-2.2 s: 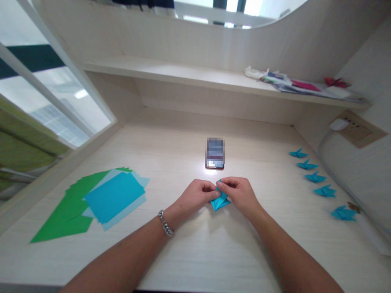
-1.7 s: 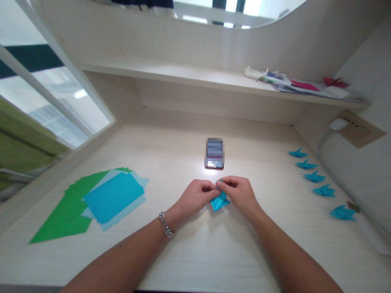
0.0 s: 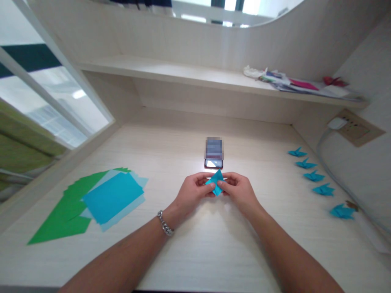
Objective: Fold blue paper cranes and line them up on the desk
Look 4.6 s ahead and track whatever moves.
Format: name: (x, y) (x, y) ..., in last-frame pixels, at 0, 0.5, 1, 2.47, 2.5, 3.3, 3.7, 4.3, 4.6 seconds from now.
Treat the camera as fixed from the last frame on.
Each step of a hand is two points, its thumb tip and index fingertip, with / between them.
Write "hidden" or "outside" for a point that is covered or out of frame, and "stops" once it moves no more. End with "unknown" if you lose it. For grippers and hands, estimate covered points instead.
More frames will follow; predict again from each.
left hand: (218, 185)/(218, 176) (221, 188)/(217, 172) (222, 198)/(220, 176) (213, 183)/(214, 181) (213, 184)/(214, 182) (219, 190)/(216, 179) (221, 192)/(218, 184) (213, 183)/(213, 174) (207, 175)/(207, 168)
right hand: (218, 183)/(217, 178) (217, 182)/(218, 176) (218, 182)/(219, 175) (220, 182)/(219, 181) (220, 183)/(219, 181) (219, 183)/(222, 178) (218, 182)/(220, 184) (223, 177)/(224, 178) (217, 184)/(219, 186)

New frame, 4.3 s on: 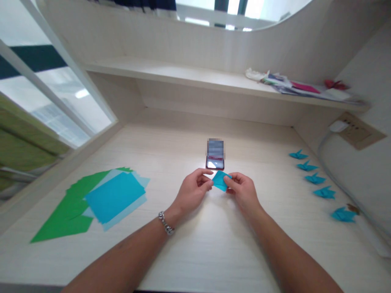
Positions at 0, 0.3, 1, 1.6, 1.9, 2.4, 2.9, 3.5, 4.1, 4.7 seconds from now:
partly folded blue origami paper: (221, 181) (214, 182) (218, 183) (217, 181) (217, 181) (216, 181) (215, 183) (216, 184) (211, 184) (212, 189)
left hand: (214, 184)/(214, 175) (208, 176)/(208, 169) (216, 183)/(216, 180) (217, 182)/(218, 178) (216, 182)/(217, 178) (217, 184)/(217, 178) (220, 187)/(221, 182) (217, 186)/(221, 178) (215, 186)/(216, 176) (215, 189)/(218, 182)
right hand: (224, 178)/(226, 179) (218, 185)/(220, 187) (219, 182)/(221, 185) (221, 181)/(219, 181) (221, 181)/(217, 181) (221, 183)/(217, 182) (219, 184)/(216, 184) (222, 181)/(219, 185) (226, 179)/(220, 177) (220, 182)/(218, 181)

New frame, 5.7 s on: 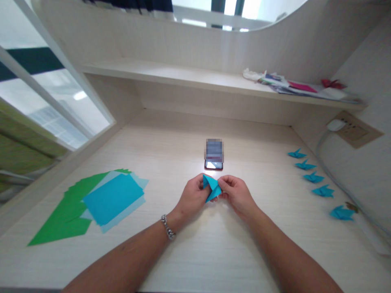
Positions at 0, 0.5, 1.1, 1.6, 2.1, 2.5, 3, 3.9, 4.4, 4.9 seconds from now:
left hand: (217, 186)/(215, 187) (211, 184)/(207, 185) (216, 183)/(216, 183) (214, 189)/(216, 182) (215, 187)/(218, 182) (216, 189)/(217, 182) (218, 191)/(217, 182) (213, 184)/(215, 178) (212, 183)/(213, 176) (215, 184)/(216, 181)
right hand: (218, 180)/(217, 186) (216, 187)/(215, 181) (219, 180)/(214, 181) (214, 188)/(213, 183) (217, 184)/(215, 185) (215, 187)/(214, 184) (216, 183)/(215, 183) (214, 186)/(214, 180) (212, 194)/(214, 180) (217, 185)/(214, 183)

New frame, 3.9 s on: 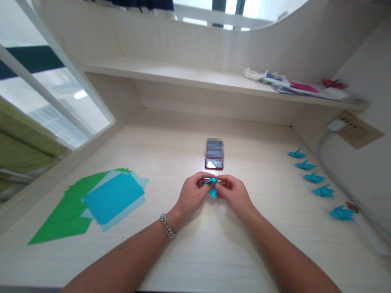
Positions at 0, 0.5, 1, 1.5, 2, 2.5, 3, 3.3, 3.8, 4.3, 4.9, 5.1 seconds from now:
partly folded blue origami paper: (213, 186) (211, 186) (211, 187) (214, 192) (215, 194) (214, 195) (214, 195) (214, 193) (214, 197) (215, 197) stops
left hand: (214, 184)/(216, 178) (213, 183)/(214, 176) (216, 184)/(216, 181) (220, 188)/(220, 190) (221, 194)/(220, 197) (220, 196)/(221, 197) (221, 194)/(221, 196) (220, 193)/(220, 195) (219, 196)/(219, 198) (220, 197)/(220, 200) (222, 199)/(220, 203) (221, 199)/(217, 204)
right hand: (214, 186)/(214, 180) (213, 194)/(214, 179) (218, 184)/(215, 182) (219, 184)/(217, 183) (219, 184)/(218, 183) (217, 186)/(216, 184) (219, 185)/(216, 182) (218, 187)/(215, 184) (217, 189)/(214, 186) (219, 189)/(215, 191) (218, 192)/(218, 191) (218, 190)/(219, 189)

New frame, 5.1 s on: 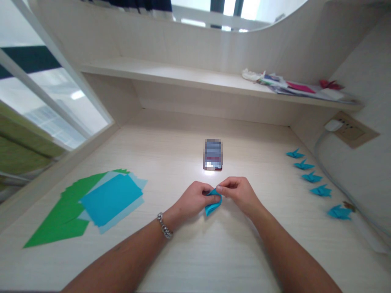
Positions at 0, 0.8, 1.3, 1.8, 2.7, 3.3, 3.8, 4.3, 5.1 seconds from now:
partly folded blue origami paper: (213, 201) (210, 187) (215, 186) (218, 184) (218, 191) (217, 192) (217, 189) stops
left hand: (220, 200)/(216, 204) (216, 184)/(216, 185) (214, 182)/(215, 176) (214, 181)/(217, 177) (214, 181)/(219, 179) (214, 182)/(216, 182) (214, 180)/(215, 181) (214, 181)/(215, 178) (216, 182)/(217, 179)
right hand: (217, 190)/(218, 190) (215, 185)/(214, 183) (219, 184)/(219, 182) (221, 183)/(220, 180) (219, 188)/(216, 184) (219, 189)/(215, 185) (220, 187)/(216, 182) (220, 188)/(217, 180) (218, 184)/(216, 181)

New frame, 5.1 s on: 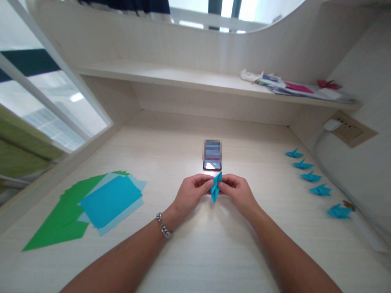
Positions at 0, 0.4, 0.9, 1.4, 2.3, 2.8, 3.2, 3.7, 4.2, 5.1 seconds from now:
partly folded blue origami paper: (216, 187) (216, 189) (216, 187) (220, 191) (219, 189) (215, 187) (215, 190) (218, 199) (218, 200) (214, 187)
left hand: (215, 183)/(216, 180) (218, 188)/(216, 183) (215, 183)/(218, 183) (217, 188)/(223, 183) (217, 187)/(221, 183) (216, 184)/(219, 184) (217, 186)/(218, 188) (221, 192)/(219, 198) (220, 195)/(218, 200) (214, 182)/(215, 185)

